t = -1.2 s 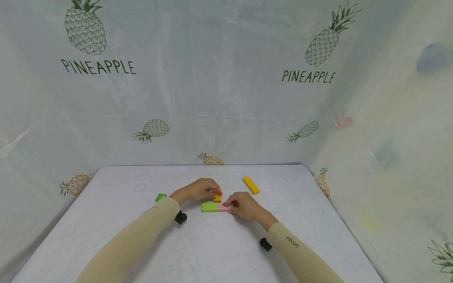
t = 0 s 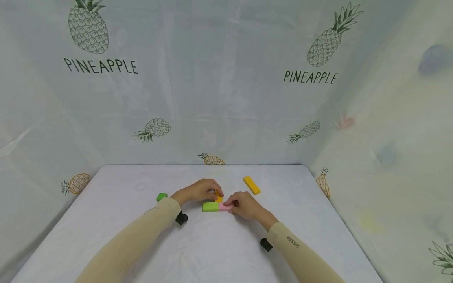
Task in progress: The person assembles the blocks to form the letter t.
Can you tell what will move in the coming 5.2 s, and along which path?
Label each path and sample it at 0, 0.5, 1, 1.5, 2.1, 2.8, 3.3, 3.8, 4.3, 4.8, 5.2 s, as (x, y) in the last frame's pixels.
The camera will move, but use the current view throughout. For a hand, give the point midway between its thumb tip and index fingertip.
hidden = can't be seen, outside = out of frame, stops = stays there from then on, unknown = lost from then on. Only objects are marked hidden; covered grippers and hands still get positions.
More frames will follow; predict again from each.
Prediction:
right hand: (227, 211) (227, 210) (227, 211) (227, 211) (228, 210) (227, 211) (230, 205) (248, 189) (253, 187) stops

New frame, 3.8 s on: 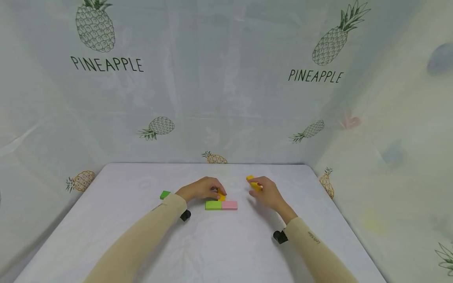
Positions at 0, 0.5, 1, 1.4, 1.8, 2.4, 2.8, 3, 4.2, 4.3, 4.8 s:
long yellow block: (255, 184) (255, 184) (255, 184) (254, 185) (254, 184) (253, 185) (252, 187) (251, 188) (251, 201) (250, 202) (245, 208)
right hand: (251, 188) (257, 187) (256, 187) (256, 188) (256, 189) (257, 190) (255, 193) (255, 194) (254, 209) (254, 210) (248, 216)

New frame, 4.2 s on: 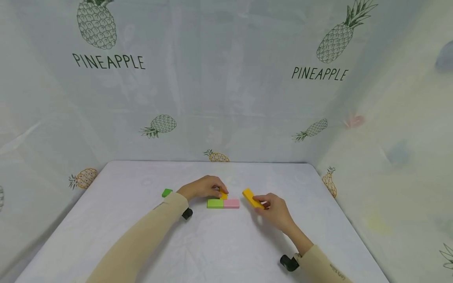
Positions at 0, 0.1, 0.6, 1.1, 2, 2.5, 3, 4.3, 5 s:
long yellow block: (253, 200) (252, 201) (247, 207) (240, 215) (231, 223) (231, 224) (230, 225) (228, 224) (226, 222)
right hand: (256, 208) (256, 209) (250, 215) (242, 224) (231, 231) (230, 233) (231, 233) (230, 234) (226, 233)

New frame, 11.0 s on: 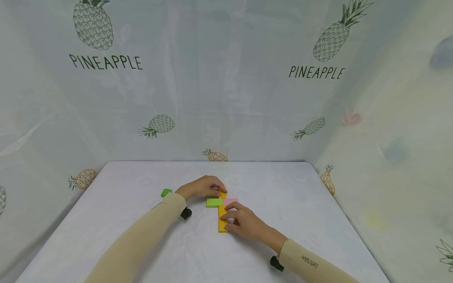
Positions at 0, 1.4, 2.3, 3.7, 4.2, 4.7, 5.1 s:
small green block: (166, 193) (166, 193) (166, 193) (165, 194) (166, 193) (167, 192) (178, 202)
left hand: (224, 196) (225, 195) (201, 184) (164, 198) (164, 197) (166, 196) (175, 208)

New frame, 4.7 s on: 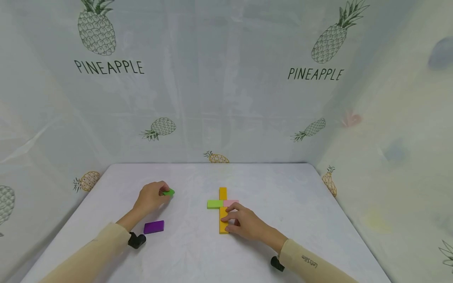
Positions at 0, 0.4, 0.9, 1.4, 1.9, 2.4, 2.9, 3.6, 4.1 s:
small green block: (168, 193) (179, 203) (195, 225) (210, 238) (221, 240) (223, 240) (225, 241) (227, 240) (228, 239)
left hand: (167, 197) (177, 208) (194, 232) (211, 246) (222, 248) (226, 249) (224, 250) (228, 248) (228, 248)

